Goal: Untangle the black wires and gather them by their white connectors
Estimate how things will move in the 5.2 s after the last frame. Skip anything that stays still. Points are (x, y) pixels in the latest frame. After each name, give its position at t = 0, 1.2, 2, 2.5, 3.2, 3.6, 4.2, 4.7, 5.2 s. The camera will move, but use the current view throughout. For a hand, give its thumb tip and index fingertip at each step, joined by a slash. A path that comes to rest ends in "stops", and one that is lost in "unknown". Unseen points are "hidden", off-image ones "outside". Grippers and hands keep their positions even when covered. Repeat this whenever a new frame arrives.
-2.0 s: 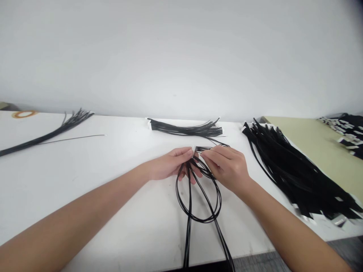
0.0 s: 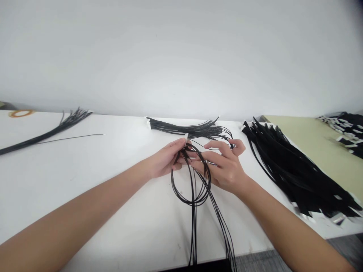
looped black wire harness with white connectors: (195, 168) (198, 167) (198, 167) (199, 168) (199, 177) (197, 178) (196, 179) (194, 161) (193, 164)
left hand: (188, 139)/(191, 147) (186, 137)/(188, 146) (186, 137)/(190, 145) (187, 138)/(191, 147) (192, 145)/(196, 155) (192, 146)/(194, 157) (192, 146)/(194, 159) (181, 133)/(185, 142) (183, 134)/(187, 143)
right hand: (198, 160)/(201, 165) (274, 113)/(259, 119) (216, 146)/(224, 154) (216, 141)/(219, 149) (205, 151)/(204, 152) (204, 152)/(204, 154) (204, 152)/(203, 154) (208, 149)/(210, 152) (198, 157)/(194, 161)

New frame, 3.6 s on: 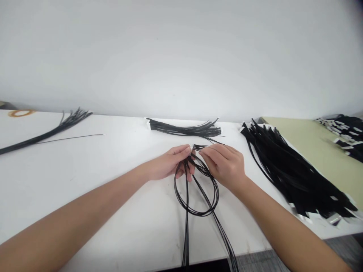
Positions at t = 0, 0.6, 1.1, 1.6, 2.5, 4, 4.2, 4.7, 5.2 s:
looped black wire harness with white connectors: (197, 178) (196, 179) (194, 162) (193, 165) stops
left hand: (192, 147)/(194, 158) (192, 147)/(194, 160) (181, 135)/(185, 143) (183, 136)/(187, 144) (186, 139)/(190, 147) (186, 139)/(190, 148) (185, 139)/(189, 148) (184, 138)/(188, 147) (183, 137)/(188, 146)
right hand: (204, 153)/(203, 155) (203, 153)/(203, 156) (207, 150)/(210, 153) (197, 159)/(194, 162) (195, 161)/(196, 165) (205, 152)/(201, 151) (228, 133)/(226, 134) (247, 123)/(244, 121) (216, 144)/(220, 150)

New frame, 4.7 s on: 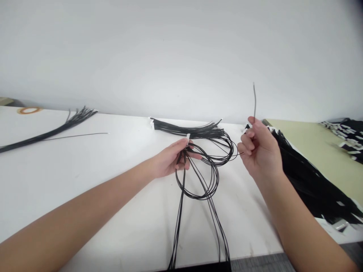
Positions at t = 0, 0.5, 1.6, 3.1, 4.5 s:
looped black wire harness with white connectors: (199, 167) (198, 167) (197, 172) (201, 181) (200, 168)
left hand: (188, 138)/(192, 147) (188, 137)/(192, 146) (188, 136)/(191, 146) (196, 144)/(198, 154) (190, 138)/(193, 145)
right hand: (254, 124)/(250, 122) (221, 145)/(225, 150) (224, 147)/(217, 145) (209, 153)/(205, 152) (197, 164)/(192, 168)

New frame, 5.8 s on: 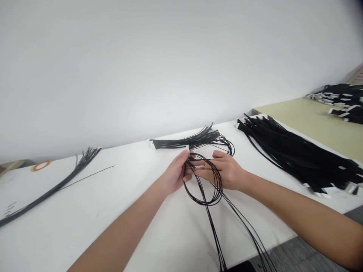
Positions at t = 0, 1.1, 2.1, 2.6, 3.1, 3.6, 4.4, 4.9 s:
looped black wire harness with white connectors: (205, 175) (205, 171) (206, 172) (206, 172) (206, 173) (206, 173) (209, 179) (211, 183)
left hand: (189, 149)/(193, 156) (186, 148)/(191, 154) (187, 148)/(192, 154) (187, 148)/(192, 155) (188, 149)/(193, 154) (188, 149)/(193, 154) (192, 152)/(199, 160) (195, 154)/(201, 162)
right hand: (202, 171)/(198, 174) (250, 114)/(243, 117) (218, 148)/(223, 151) (215, 148)/(220, 152) (215, 142)/(218, 148) (214, 146)/(217, 148) (211, 157)/(205, 154) (210, 156)/(205, 156)

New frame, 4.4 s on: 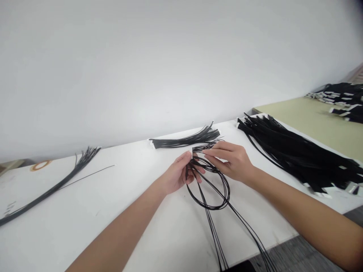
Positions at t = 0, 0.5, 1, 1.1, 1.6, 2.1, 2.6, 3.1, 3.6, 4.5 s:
looped black wire harness with white connectors: (208, 178) (210, 182) (209, 185) (209, 185) (208, 186) (207, 188) (207, 189) (206, 189) (199, 166) (201, 171)
left hand: (191, 151)/(198, 160) (194, 154)/(200, 161) (194, 155)/(199, 163) (194, 155)/(199, 163) (194, 155)/(199, 163) (194, 156)/(199, 166) (195, 155)/(200, 167) (195, 155)/(200, 167) (179, 145)/(185, 152) (184, 147)/(190, 155)
right hand: (210, 157)/(204, 154) (209, 156)/(204, 156) (208, 157)/(204, 158) (208, 157)/(203, 158) (209, 158)/(203, 159) (207, 160)/(203, 160) (208, 158)/(203, 159) (206, 160)/(202, 160) (213, 158)/(212, 160) (213, 155)/(210, 153)

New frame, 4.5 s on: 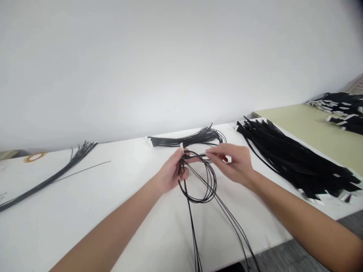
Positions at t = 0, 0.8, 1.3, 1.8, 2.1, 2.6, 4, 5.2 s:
looped black wire harness with white connectors: (199, 172) (199, 174) (198, 175) (198, 174) (198, 174) (200, 176) (201, 178) (204, 184)
left hand: (182, 147)/(188, 155) (183, 147)/(189, 157) (182, 146)/(188, 155) (182, 146)/(188, 154) (182, 145)/(187, 156) (184, 148)/(189, 157) (185, 149)/(191, 158) (191, 154)/(195, 165)
right hand: (211, 156)/(208, 154) (217, 142)/(218, 145) (209, 149)/(211, 153) (211, 151)/(210, 155) (213, 152)/(210, 158) (215, 153)/(215, 157) (216, 153)/(217, 155) (204, 158)/(203, 160)

